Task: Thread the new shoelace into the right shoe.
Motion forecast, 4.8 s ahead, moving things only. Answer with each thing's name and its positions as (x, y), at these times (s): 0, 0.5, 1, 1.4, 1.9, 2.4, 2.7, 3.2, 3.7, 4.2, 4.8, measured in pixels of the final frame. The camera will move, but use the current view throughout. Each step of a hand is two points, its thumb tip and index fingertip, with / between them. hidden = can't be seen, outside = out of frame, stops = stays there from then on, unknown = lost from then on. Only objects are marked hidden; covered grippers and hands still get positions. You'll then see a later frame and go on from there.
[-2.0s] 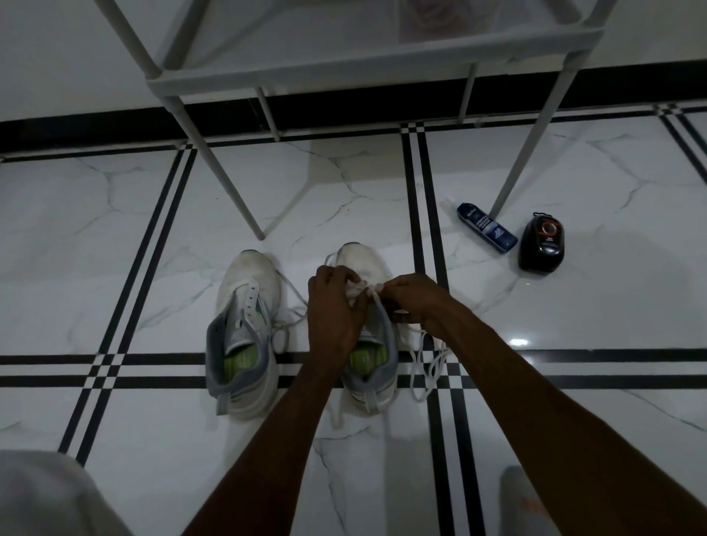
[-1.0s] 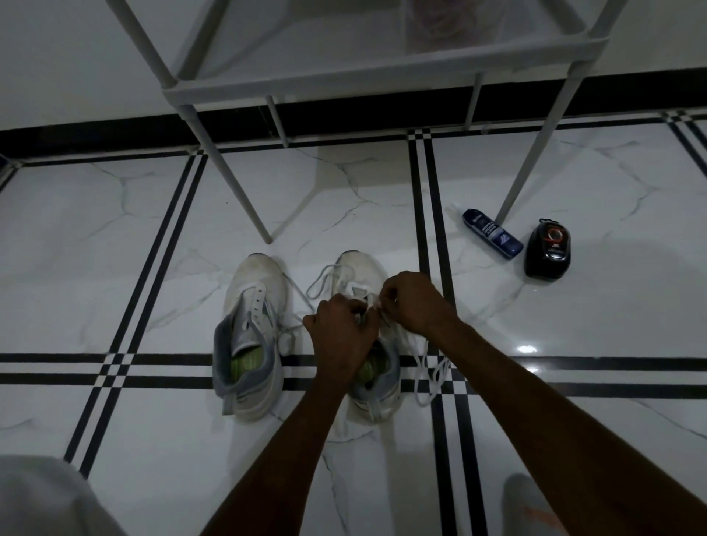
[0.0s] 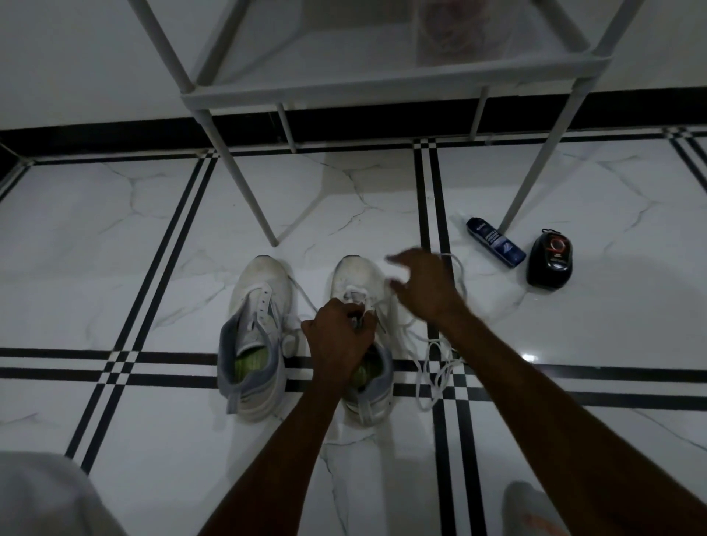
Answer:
white shoelace: (384, 298) (390, 286) (385, 299) (393, 259) (355, 248) (358, 257) (359, 260) (355, 273) (359, 290) (352, 297) (350, 299)
left hand: (369, 308)/(364, 312) (369, 307)/(365, 314) (373, 305)/(366, 312) (386, 264)/(387, 265) (332, 244)/(323, 243) (364, 272)/(355, 243) (341, 259)/(341, 264) (333, 269)/(326, 266) (355, 325)/(348, 315) (351, 311)/(345, 317) (339, 307)/(348, 313)
right hand: (391, 280)/(391, 264) (414, 275)/(415, 269) (388, 297)/(394, 304) (402, 240)/(406, 246) (384, 243)/(390, 248) (384, 252)/(389, 254) (386, 261)/(390, 263) (380, 279)/(368, 276) (367, 283)/(365, 281) (365, 305)/(357, 303) (360, 303)/(361, 306)

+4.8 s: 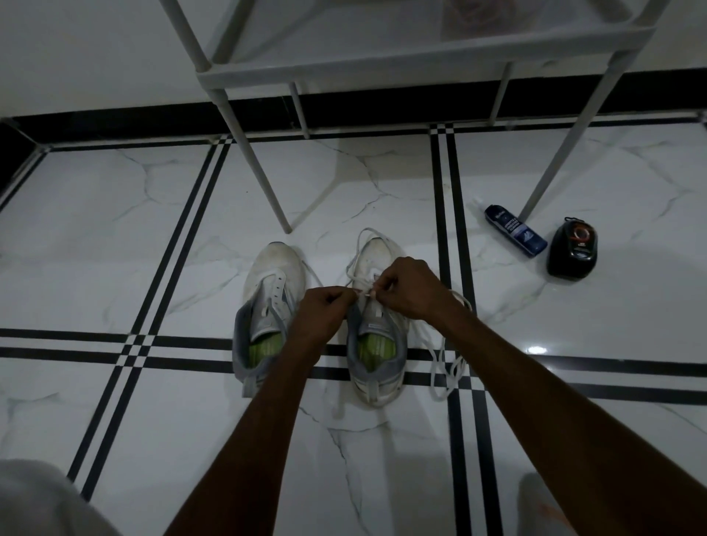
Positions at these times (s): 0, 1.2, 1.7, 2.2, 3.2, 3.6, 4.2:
white shoelace: (366, 286) (364, 275) (347, 283) (349, 285) (352, 293) (332, 267) (337, 237)
left hand: (354, 295)/(363, 301) (243, 256)/(235, 245) (273, 267)/(265, 267) (288, 278)/(287, 274) (351, 302)/(351, 307) (318, 234)/(321, 258) (302, 238)/(306, 271)
right hand: (375, 291)/(377, 293) (376, 294)/(378, 297) (377, 295)/(379, 296) (378, 294)/(379, 296) (375, 295)/(378, 297) (336, 264)/(332, 266) (371, 225)/(369, 214)

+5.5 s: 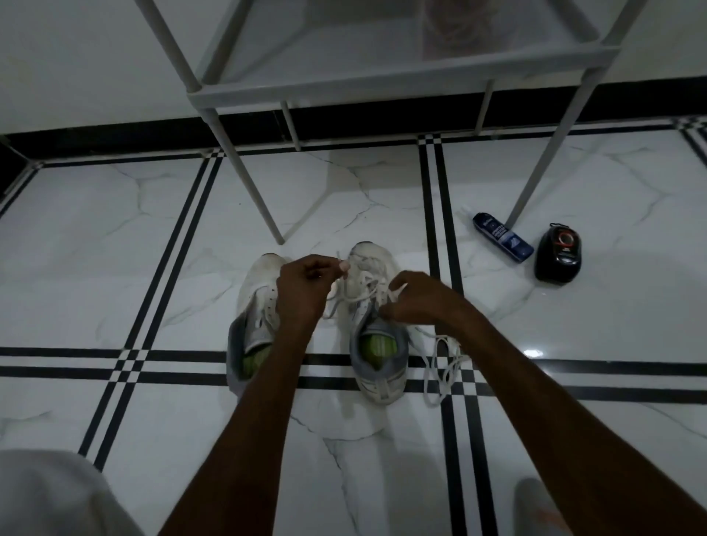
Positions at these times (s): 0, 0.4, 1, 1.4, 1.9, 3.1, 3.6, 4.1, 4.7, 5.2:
white shoelace: (353, 285) (371, 286) (373, 286) (375, 286) (371, 290) (373, 288) (383, 291) (381, 290) (378, 286) (385, 249)
left hand: (345, 264)/(340, 268) (366, 290)/(366, 289) (376, 297)/(371, 295) (378, 301)/(375, 301) (376, 293)/(371, 292) (378, 302)/(371, 313) (378, 303)/(371, 318) (376, 302)/(371, 316) (373, 293)/(362, 275) (387, 267)/(382, 238)
right hand: (378, 313)/(390, 293) (382, 303)/(388, 312) (397, 308)/(390, 303) (396, 307)/(391, 301) (382, 293)/(385, 300) (384, 296)/(389, 300) (388, 299)/(390, 295) (384, 299)/(385, 287) (388, 282)/(395, 285) (399, 242)/(406, 249)

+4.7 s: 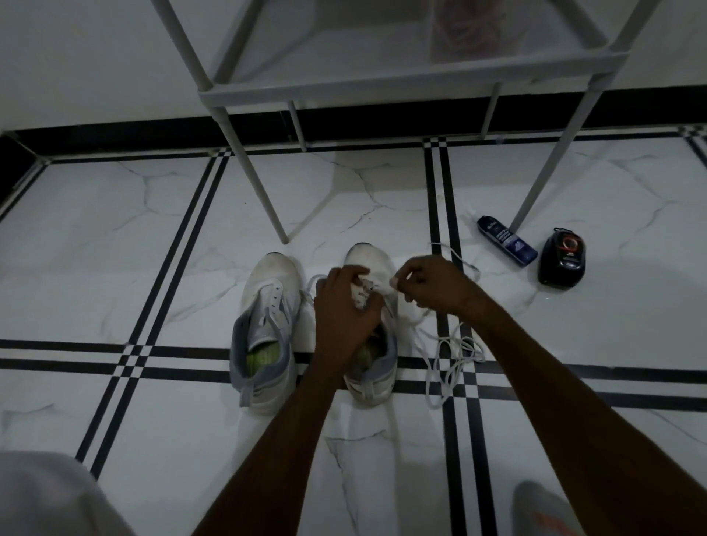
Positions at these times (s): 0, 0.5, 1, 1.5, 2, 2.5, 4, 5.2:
white shoelace: (382, 286) (390, 249) (374, 251) (358, 271) (364, 285) (351, 293) stops
left hand: (377, 293)/(366, 274) (392, 268)/(387, 239) (354, 248)/(354, 249) (345, 256)/(347, 261) (367, 311)/(354, 307) (344, 302)/(349, 309) (353, 301)/(350, 299) (348, 301)/(348, 302)
right hand: (392, 282)/(399, 286) (405, 243)/(411, 250) (390, 248)/(398, 253) (371, 266)/(373, 270) (364, 272)/(369, 277) (362, 299)/(360, 299) (360, 299)/(381, 308) (368, 305)/(377, 309)

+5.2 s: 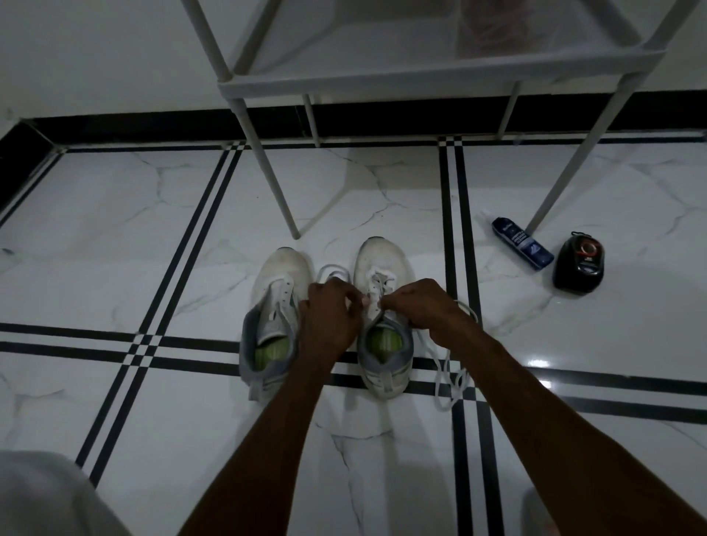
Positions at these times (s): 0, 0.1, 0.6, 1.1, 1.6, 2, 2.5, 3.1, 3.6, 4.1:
white shoelace: (368, 293) (354, 292) (363, 297) (363, 297) (350, 304) (335, 254) (333, 245) (330, 265) (343, 276) (383, 287)
left hand: (360, 299)/(359, 300) (321, 295)/(317, 288) (348, 310)/(354, 305) (363, 297)/(353, 303) (341, 275)/(342, 301) (307, 237)/(308, 268) (312, 241)/(312, 270) (321, 249)/(323, 273) (339, 250)/(335, 254) (382, 290)/(382, 288)
right hand: (379, 304)/(388, 308) (382, 304)/(390, 309) (381, 304)/(388, 308) (387, 323)/(400, 296) (397, 314)/(400, 303) (368, 262)/(359, 267) (361, 246)/(351, 243) (331, 259)/(326, 252) (365, 276)/(363, 259) (392, 307)/(406, 320)

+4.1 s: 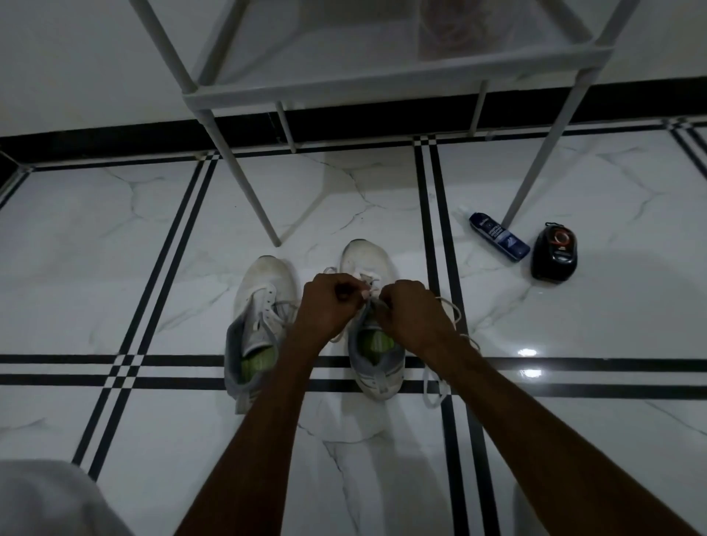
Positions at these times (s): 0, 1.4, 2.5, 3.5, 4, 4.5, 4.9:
white shoelace: (366, 290) (365, 283) (369, 286) (391, 292) (379, 293) (378, 290) (377, 241)
left hand: (365, 293)/(365, 290) (366, 289)/(357, 291) (378, 304)/(377, 329) (373, 305)/(372, 331) (360, 305)/(353, 300) (362, 304)/(348, 293) (366, 243)/(364, 241)
right hand: (375, 309)/(390, 320) (380, 298)/(379, 300) (392, 292)/(390, 295) (410, 293)/(402, 292) (381, 295)/(385, 298) (385, 293)/(387, 297) (389, 223)/(392, 229)

